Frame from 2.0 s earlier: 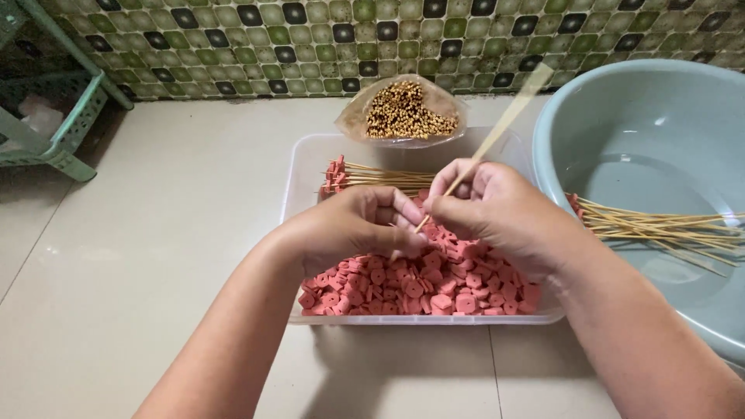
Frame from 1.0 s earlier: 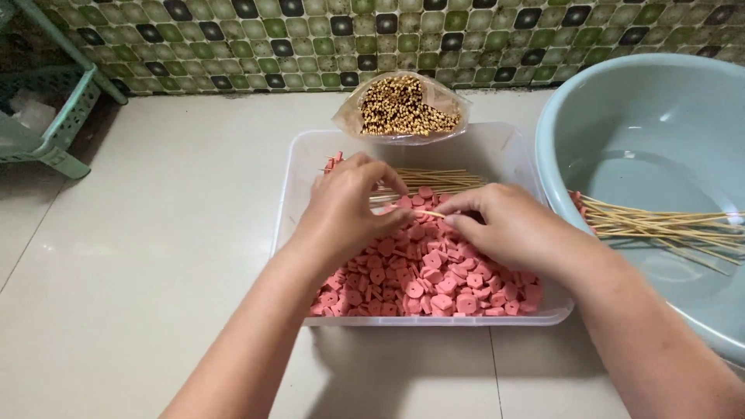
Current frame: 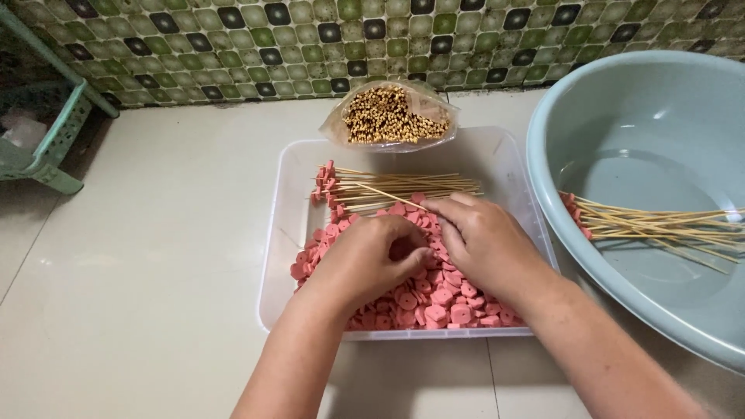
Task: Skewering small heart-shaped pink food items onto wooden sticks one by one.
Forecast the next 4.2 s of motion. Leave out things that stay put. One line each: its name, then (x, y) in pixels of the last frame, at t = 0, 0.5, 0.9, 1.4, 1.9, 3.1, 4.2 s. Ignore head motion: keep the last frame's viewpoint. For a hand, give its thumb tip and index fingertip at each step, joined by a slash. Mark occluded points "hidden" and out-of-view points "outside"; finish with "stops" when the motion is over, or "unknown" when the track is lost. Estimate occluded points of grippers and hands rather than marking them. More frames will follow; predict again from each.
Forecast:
wooden skewer: (417, 206) (416, 206) (416, 204) (404, 211) stops
pink heart-shaped food slice: hidden hidden hidden (343, 194) (348, 197) (346, 197) (359, 202)
left hand: (423, 257)/(422, 255) (434, 272)/(436, 256) (381, 218)/(391, 204) (335, 200)/(342, 182) (340, 199)/(343, 186) (346, 202)/(345, 186) (351, 211)/(359, 176)
right hand: (444, 222)/(418, 210) (444, 224)/(418, 211) (444, 221)/(422, 209) (445, 235)/(409, 210) (445, 237)/(410, 218) (444, 234)/(409, 217) (443, 232)/(408, 217)

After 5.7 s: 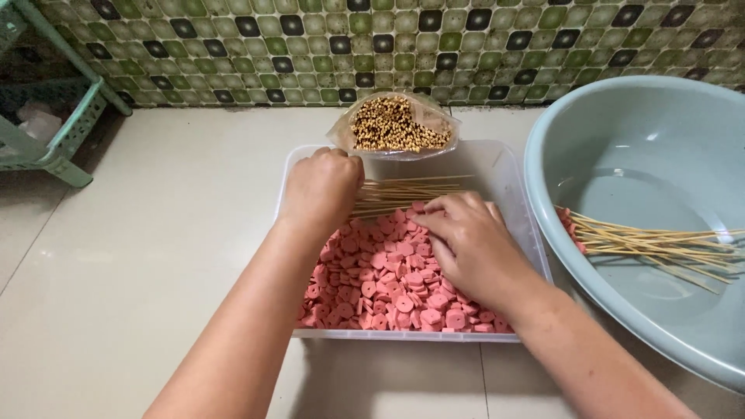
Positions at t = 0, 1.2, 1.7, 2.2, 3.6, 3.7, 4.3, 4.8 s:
wooden skewer: hidden hidden hidden (419, 189) (414, 212) (414, 213) (412, 209) (412, 205)
left hand: (348, 175)/(347, 176) (414, 143)/(412, 145) (445, 188)/(445, 179) (465, 284)/(481, 273) (446, 278)/(444, 250) (456, 304)/(443, 257) (444, 284)/(435, 266) (448, 302)/(441, 281)
right hand: (434, 239)/(415, 225) (438, 248)/(429, 243) (451, 210)/(432, 213) (473, 184)/(448, 171) (436, 224)/(418, 214) (438, 225)/(416, 216) (438, 221)/(416, 213) (441, 220)/(422, 213)

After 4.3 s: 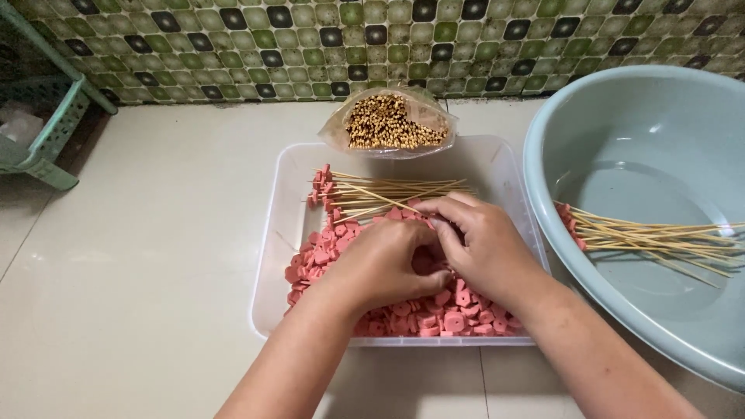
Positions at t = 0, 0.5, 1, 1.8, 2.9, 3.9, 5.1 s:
wooden skewer: (410, 208) (409, 205) (410, 204) (406, 198) (405, 198) (405, 198) (395, 194)
left hand: (443, 284)/(433, 266) (448, 303)/(440, 281) (440, 308)/(434, 281) (376, 196)/(373, 195) (341, 167)/(359, 175) (319, 145)/(357, 167) (346, 177)/(349, 183)

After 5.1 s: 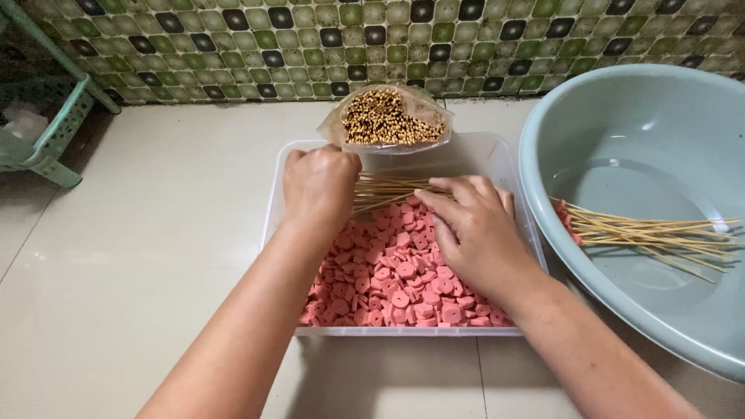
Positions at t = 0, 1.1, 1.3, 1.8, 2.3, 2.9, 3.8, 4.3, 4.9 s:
wooden skewer: hidden hidden hidden hidden (344, 146) (351, 152) (405, 204) stops
left hand: (347, 173)/(350, 180) (389, 135)/(384, 139) (403, 137)/(393, 148) (441, 172)/(437, 165) (308, 145)/(311, 139) (227, 153)/(254, 145) (445, 275)/(413, 229) (424, 279)/(432, 271) (425, 265)/(434, 256)
right hand: (438, 221)/(418, 197) (439, 230)/(431, 227) (437, 224)/(421, 219) (448, 206)/(430, 193) (449, 209)/(429, 188) (460, 181)/(448, 153) (429, 214)/(413, 208) stops

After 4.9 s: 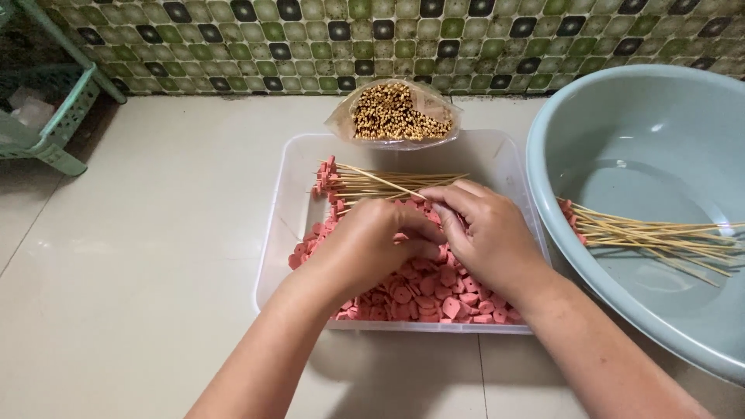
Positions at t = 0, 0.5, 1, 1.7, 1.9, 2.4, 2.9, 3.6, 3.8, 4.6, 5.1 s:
pink heart-shaped food slice: (399, 237) (331, 171) (350, 169) (351, 173) (354, 172) (358, 167) (360, 172) hidden hidden hidden hidden
left hand: (432, 257)/(441, 249) (369, 183)/(349, 150) (344, 171)/(342, 158) (350, 176)/(338, 154) (350, 177)/(342, 155) (358, 176)/(354, 161) (359, 182)/(357, 167) (370, 200)/(374, 181) (354, 189)/(359, 191) (386, 157)/(373, 164) (370, 118)/(356, 128)
right hand: (438, 207)/(423, 199) (443, 205)/(419, 194) (446, 217)/(416, 197) (446, 218)/(418, 200) (448, 218)/(419, 201) (448, 217)/(419, 200) (449, 220)/(419, 204) (446, 224)/(417, 204) (444, 212)/(424, 197) (439, 225)/(423, 218) (440, 228)/(426, 224)

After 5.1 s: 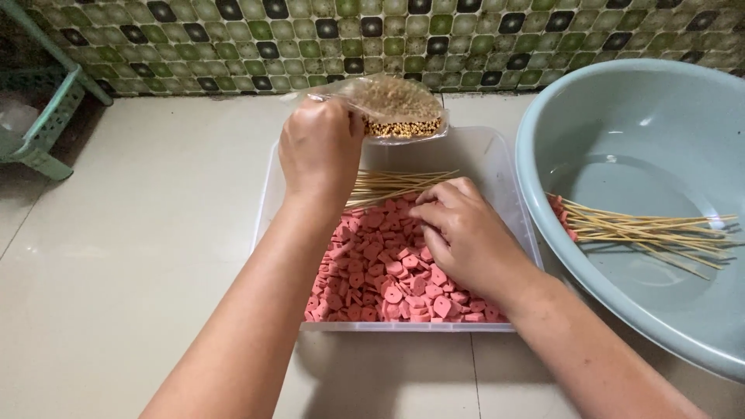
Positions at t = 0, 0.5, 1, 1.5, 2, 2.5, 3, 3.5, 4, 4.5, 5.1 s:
wooden skewer: hidden hidden (418, 176) (424, 174) (399, 202) (401, 204) (408, 193) stops
pink heart-shaped food slice: hidden hidden hidden hidden hidden hidden hidden (346, 164) (330, 156) (335, 158) (340, 162)
left hand: (355, 118)/(341, 128) (400, 142)/(400, 150) (462, 237)/(458, 242) (442, 244)/(429, 244) (450, 264)/(434, 236) (411, 248)/(407, 247) (433, 270)/(422, 255) (344, 172)/(337, 166) (323, 162)/(323, 158) (331, 166)/(331, 158) (337, 164)/(338, 156)
right hand: (428, 228)/(414, 223) (455, 200)/(426, 200) (441, 189)/(432, 169) (452, 200)/(435, 182) (430, 210)/(415, 204) (425, 213)/(413, 207) (435, 205)/(421, 199) (438, 205)/(424, 198) stops

